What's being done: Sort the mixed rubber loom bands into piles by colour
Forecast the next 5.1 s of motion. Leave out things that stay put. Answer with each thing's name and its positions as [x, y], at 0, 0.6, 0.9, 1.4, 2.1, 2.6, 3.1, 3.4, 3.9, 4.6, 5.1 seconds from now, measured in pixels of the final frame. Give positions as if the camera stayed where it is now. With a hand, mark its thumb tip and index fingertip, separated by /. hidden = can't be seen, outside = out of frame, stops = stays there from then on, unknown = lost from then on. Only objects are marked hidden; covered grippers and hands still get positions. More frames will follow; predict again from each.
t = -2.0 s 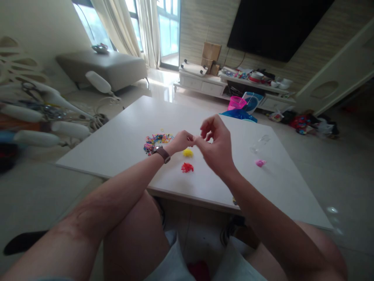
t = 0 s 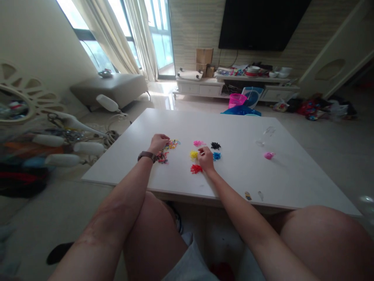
small bunch of red loom bands: hidden hidden hidden hidden hidden hidden [160, 150] [170, 149] [191, 152] stops
black loom band: hidden hidden hidden hidden hidden hidden hidden hidden [190, 154] [216, 144] hidden
left hand: [171, 143]/[171, 141] [162, 156]/[163, 154] [163, 153]/[162, 152] [165, 152]/[164, 150] [161, 153]/[161, 153] [162, 153]/[162, 152] [160, 153]/[161, 152] [170, 151]/[170, 150] [191, 152]/[191, 152] [190, 151]/[190, 151] [194, 153]/[192, 152]
right hand: [200, 153]/[198, 152] [200, 154]/[198, 152] [200, 154]/[198, 153] [199, 154]/[198, 153] [199, 154]/[198, 154] [199, 154]/[198, 154] [199, 155]/[198, 154] [198, 154]/[197, 154] [191, 156]/[193, 156] [217, 143]/[216, 145] [205, 153]/[204, 154]

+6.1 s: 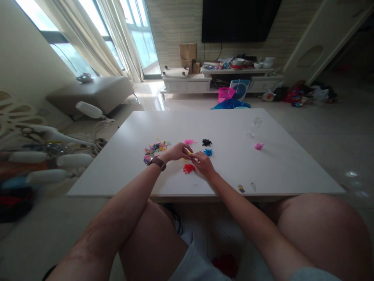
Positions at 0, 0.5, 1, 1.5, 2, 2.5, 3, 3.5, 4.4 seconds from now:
right hand: [191, 159]/[187, 157] [191, 159]/[190, 160] [191, 159]/[189, 160] [190, 159]/[189, 160] [190, 160]/[190, 161] [190, 160]/[190, 161] [190, 160]/[190, 161] [190, 160]/[190, 162] [207, 151]/[205, 152]

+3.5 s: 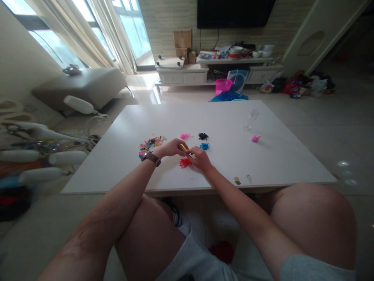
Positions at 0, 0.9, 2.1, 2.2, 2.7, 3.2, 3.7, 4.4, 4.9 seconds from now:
small bunch of red loom bands: [186, 154] [184, 149] [186, 156] [187, 156] [188, 161] [188, 164] [188, 164] [188, 164] hidden
left hand: [187, 157]/[188, 152] [184, 151]/[185, 146] [186, 158]/[188, 154] [187, 159]/[188, 155] [186, 160]/[189, 159] [187, 162]/[188, 160] [188, 162]/[191, 161] [187, 158]/[189, 157] [153, 145]/[153, 143]
right hand: [186, 155]/[186, 156] [203, 145]/[202, 147] [206, 146]/[205, 146] stops

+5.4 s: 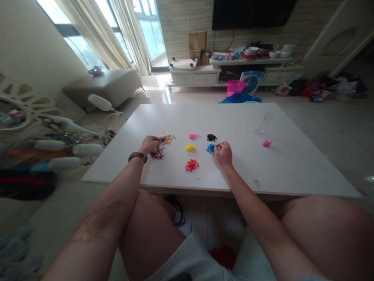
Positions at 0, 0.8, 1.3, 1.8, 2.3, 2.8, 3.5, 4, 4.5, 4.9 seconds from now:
left hand: [158, 145]/[160, 141] [158, 146]/[160, 143] [161, 143]/[160, 141] [167, 145]/[168, 144] [166, 144]/[167, 144] [167, 145]/[166, 144] [168, 145]/[169, 143] [170, 145]/[170, 143] [171, 145]/[172, 143] [173, 145]/[173, 142]

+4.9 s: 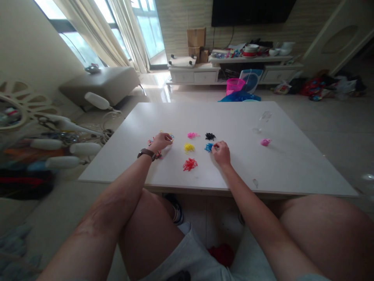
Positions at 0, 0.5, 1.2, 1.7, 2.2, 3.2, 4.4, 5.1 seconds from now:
small bunch of yellow loom bands: [172, 141] [172, 142] [172, 142] [179, 144] [194, 150] stops
left hand: [171, 144]/[172, 141] [171, 144]/[172, 142] [171, 144]/[172, 142] [179, 146]/[179, 143] [195, 153]/[196, 148] stops
right hand: [214, 147]/[213, 149] [214, 147]/[213, 149] [214, 147]/[213, 149] [213, 147]/[212, 148] [201, 153]/[199, 154] [196, 159]/[195, 161] [197, 160]/[192, 153] [197, 161]/[192, 153]

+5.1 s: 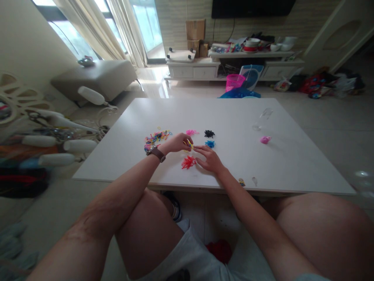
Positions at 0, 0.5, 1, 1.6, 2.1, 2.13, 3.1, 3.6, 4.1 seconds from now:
left hand: [192, 151]/[192, 146] [183, 144]/[183, 142] [188, 146]/[188, 141] [192, 148]/[193, 144] [160, 133]/[160, 130] [159, 133]/[158, 131] [158, 144]/[157, 141] [158, 144]/[158, 142] [157, 140]/[157, 139]
right hand: [196, 158]/[191, 151] [196, 157]/[193, 151] [197, 157]/[193, 153] [201, 153]/[197, 150] [211, 148]/[209, 147] stops

